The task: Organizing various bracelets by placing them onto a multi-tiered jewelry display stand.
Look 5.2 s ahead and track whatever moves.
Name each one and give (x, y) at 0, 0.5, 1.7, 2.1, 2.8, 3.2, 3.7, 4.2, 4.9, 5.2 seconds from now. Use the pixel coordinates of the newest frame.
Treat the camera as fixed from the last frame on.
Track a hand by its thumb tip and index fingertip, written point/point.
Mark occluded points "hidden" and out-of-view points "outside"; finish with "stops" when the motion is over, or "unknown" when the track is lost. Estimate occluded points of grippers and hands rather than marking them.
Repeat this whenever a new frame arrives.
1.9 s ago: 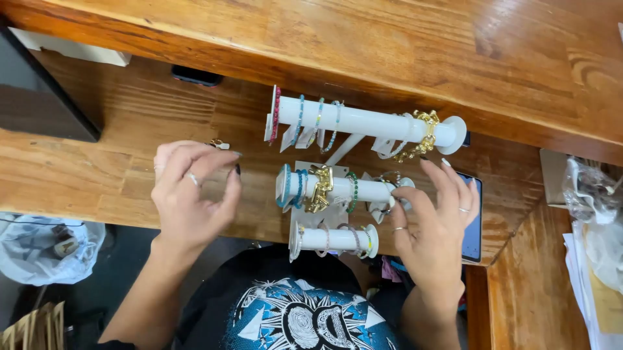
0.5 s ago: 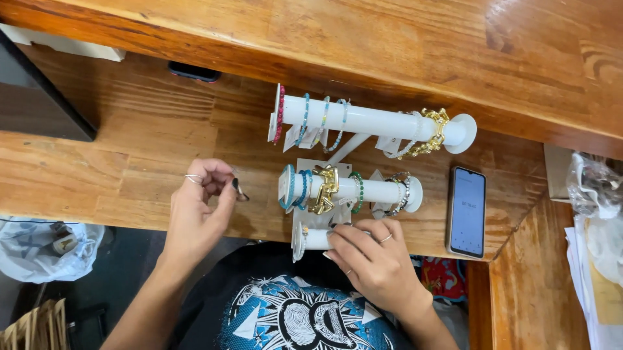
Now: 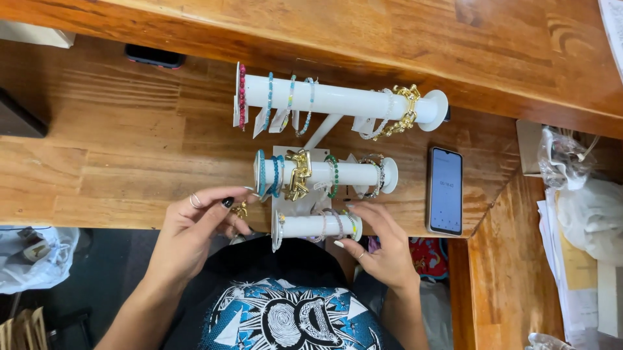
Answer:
thin gold charm bracelet: (239, 209) (259, 225) hidden hidden (287, 236) (303, 234) stops
white pearl bracelet: (280, 227) (283, 227) (322, 226) (322, 228) (321, 231) stops
thin gold bangle: (381, 172) (381, 172) (381, 172) (381, 172) (381, 172) (381, 172) hidden hidden hidden (402, 176)
thin dark beaded bracelet: (377, 175) (377, 175) (377, 175) (377, 175) (377, 175) (377, 175) (364, 170) (358, 178) stops
silver beaded bracelet: (380, 178) (380, 178) (380, 178) (380, 178) (380, 178) (380, 178) (361, 171) (353, 182) stops
left hand: (228, 207)/(244, 191) (250, 234)/(257, 219) (283, 242)/(294, 218) (279, 253)/(299, 214) (256, 228)/(273, 192) (258, 228)/(277, 203) (300, 226)/(302, 217) (334, 178)/(343, 177) (364, 172)/(381, 179) (362, 176)/(377, 170)
right hand: (341, 241)/(352, 210) (309, 236)/(291, 238) (324, 238)/(327, 223) (307, 245)/(290, 235) (306, 232)/(295, 229) (360, 224)/(363, 216) (366, 188)/(369, 170) (360, 196)/(361, 192) (388, 194)/(382, 197) (416, 186)/(415, 190)

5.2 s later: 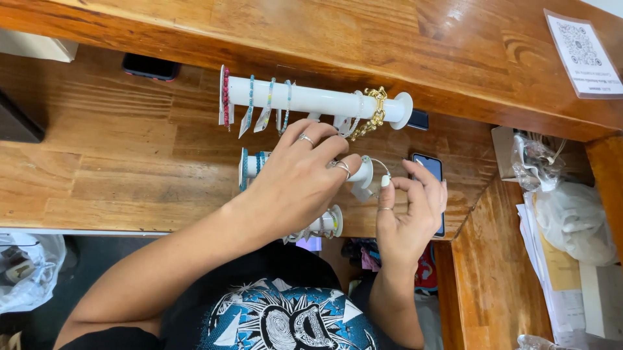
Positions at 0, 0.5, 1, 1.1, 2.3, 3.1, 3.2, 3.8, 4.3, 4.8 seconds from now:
thin gold charm bracelet: (283, 229) (283, 229) (283, 229) (283, 229) (283, 229) (283, 229) (283, 229) (283, 229) (282, 232) (253, 227)
thin gold bangle: (375, 173) (366, 167) (369, 170) (365, 170) (357, 168) stops
teal bangle: (243, 169) (243, 169) (247, 175) (246, 172) (207, 157) stops
bracelet with yellow beads: (334, 222) (334, 222) (334, 222) (334, 222) (334, 222) (334, 222) (330, 226) (334, 227) (341, 199) (345, 192)
left hand: (336, 171)/(348, 165) (262, 165)/(257, 153) (251, 198)/(233, 183) (243, 192)/(235, 184) (190, 162)/(191, 152) (238, 252)/(237, 243) (251, 256)/(251, 246) (268, 249)/(264, 237) (283, 251)/(279, 248) (242, 234)/(244, 238)
right hand: (387, 182)/(388, 187) (380, 170)/(375, 165) (383, 170)/(384, 168) (380, 171)/(381, 168) (364, 202)/(364, 200) (318, 250)/(345, 206) (321, 246)/(342, 208) (351, 237)/(350, 231) (351, 190)/(351, 185) (364, 188)/(367, 182)

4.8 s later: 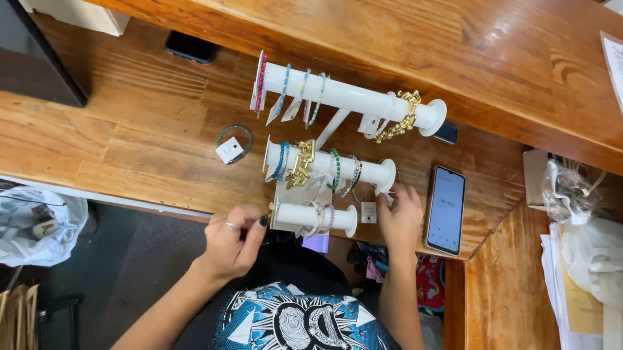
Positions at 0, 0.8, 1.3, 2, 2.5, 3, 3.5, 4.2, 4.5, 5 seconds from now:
thin gold charm bracelet: (272, 213) (244, 166) (240, 165) (240, 165) (240, 165) (240, 165) (240, 165) (240, 165) (240, 165) hidden
white pearl bracelet: (315, 221) (315, 221) (322, 217) (317, 216) (313, 214) (265, 215) (254, 172) (245, 164) stops
lilac beaded bracelet: (330, 218) (330, 218) (334, 219) (360, 217) (367, 201) (364, 198) (364, 198) hidden hidden hidden
blue beaded bracelet: (280, 160) (280, 160) (280, 160) (280, 160) (280, 160) (280, 160) (280, 160) (284, 167) (277, 166) (244, 137)
thin dark beaded bracelet: (359, 174) (359, 174) (359, 174) (359, 174) (359, 174) (359, 174) (359, 174) (365, 177) (396, 172) hidden
left hand: (259, 219)/(261, 223) (228, 160)/(220, 147) (321, 224)/(318, 207) (326, 230)/(322, 210) (309, 217)/(308, 210) (256, 200)/(260, 197) (243, 163)/(240, 144) (282, 196)/(280, 178) (269, 193)/(266, 183) (223, 133)/(234, 140)
right hand: (384, 193)/(388, 187) (361, 231)/(364, 225) (338, 230)/(342, 229) (370, 226)/(369, 226) (384, 200)/(387, 198) (389, 201)/(389, 198) (372, 211)/(372, 204) (370, 204)/(371, 200) (416, 187)/(412, 191) (396, 197)/(392, 190)

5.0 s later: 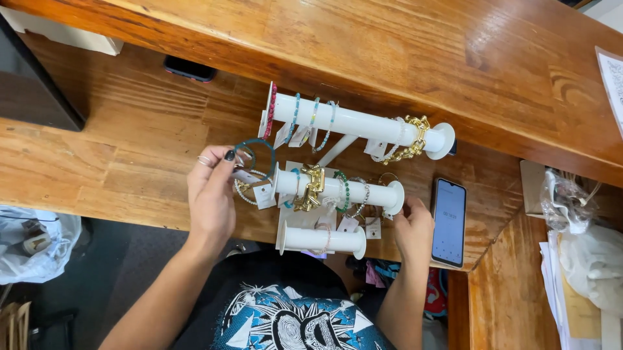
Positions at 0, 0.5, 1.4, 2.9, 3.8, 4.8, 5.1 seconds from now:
blue beaded bracelet: (253, 161) (262, 177) hidden hidden hidden hidden (266, 170)
blue beaded bracelet: (296, 188) (296, 188) (300, 181) (266, 174) hidden hidden hidden
silver beaded bracelet: (365, 197) (365, 197) (389, 197) hidden hidden hidden hidden
gold ball-link chain bracelet: (416, 139) (416, 139) (416, 139) (421, 138) (424, 170) (378, 180) (378, 180)
red beaded bracelet: (271, 113) (271, 113) (271, 113) (271, 113) (271, 113) (273, 105) (259, 121)
left hand: (230, 155)/(240, 162) (257, 174)/(262, 177) (303, 192)/(296, 183) (261, 181)/(259, 163) (272, 144)/(262, 96) (265, 107)/(268, 111) (248, 110)/(255, 111)
right hand: (401, 210)/(396, 201) (398, 215)/(399, 205) (392, 217)/(395, 212) (411, 159)/(416, 156) (432, 174)/(435, 185) (402, 202)/(400, 190) (417, 194)/(413, 189)

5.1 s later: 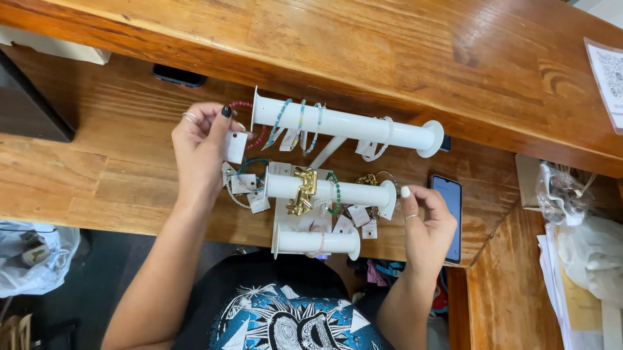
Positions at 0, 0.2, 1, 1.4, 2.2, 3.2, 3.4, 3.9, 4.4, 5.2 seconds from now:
red beaded bracelet: (243, 124) (253, 156) (253, 149) stops
green beaded bracelet: (335, 192) (335, 192) (336, 188) (387, 193) hidden hidden hidden hidden hidden hidden
chunky gold link bracelet: (304, 192) (304, 192) (304, 192) (313, 185) (290, 181) (253, 171) (254, 172) (254, 179) stops
clear beaded bracelet: hidden hidden hidden (328, 191) (328, 191) (349, 194) (386, 198) (383, 186) hidden hidden
pale pink beaded bracelet: (320, 241) (320, 241) (320, 241) (320, 241) (320, 241) (320, 241) (320, 241) (320, 241) (317, 239) (268, 227)
left hand: (233, 114)/(239, 115) (241, 139)/(245, 137) (306, 203)/(291, 178) (312, 199)/(312, 182) (286, 191)/(272, 173) (242, 165)/(230, 151) (254, 173)/(252, 161) (285, 236)/(280, 227) (314, 249)/(312, 228) (256, 224)/(260, 212)
right hand: (406, 192)/(403, 187) (407, 182)/(402, 177) (345, 207)/(345, 202) (396, 209)/(399, 209) (376, 213)/(378, 204) (354, 218)/(359, 212) (391, 214)/(393, 208) (382, 191)/(385, 181) (371, 240)/(368, 228) (437, 172)/(434, 174)

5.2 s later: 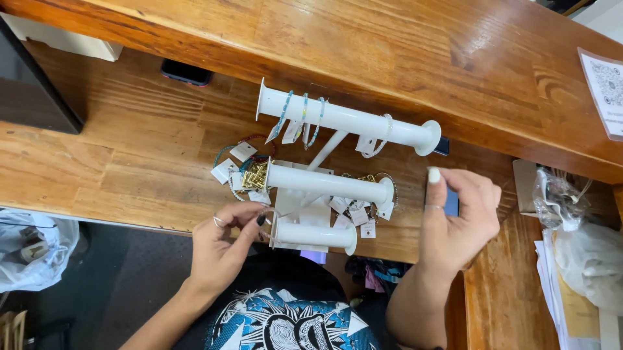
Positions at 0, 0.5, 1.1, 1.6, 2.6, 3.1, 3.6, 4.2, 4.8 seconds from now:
pale pink beaded bracelet: (270, 223) (246, 204) hidden hidden (265, 211) (265, 211) (265, 211) (265, 211) hidden
white beaded bracelet: (383, 136) (390, 140) (429, 143) hidden hidden hidden hidden hidden hidden
light blue beaded bracelet: (282, 115) (282, 115) (282, 115) (284, 112) (249, 142) hidden hidden (242, 140) (242, 140)
blue and yellow beaded bracelet: (305, 117) (305, 117) (305, 117) (305, 117) (305, 117) (303, 121) (232, 94) (245, 145) (246, 142)
left hand: (258, 220)/(262, 208) (249, 217)/(263, 202) (256, 168)/(259, 145) (276, 137)/(279, 137) (246, 152)/(248, 145) (293, 146)/(294, 143) (227, 98)/(226, 99) (239, 152)/(240, 151) (301, 146)/(295, 145)
right hand: (435, 171)/(433, 173) (392, 154)/(389, 154) (445, 147)/(438, 146) (373, 181)/(374, 179) (393, 192)/(389, 189) (397, 196)/(397, 192) (391, 204)/(391, 200) (385, 215)/(383, 201) (388, 202)/(387, 194)

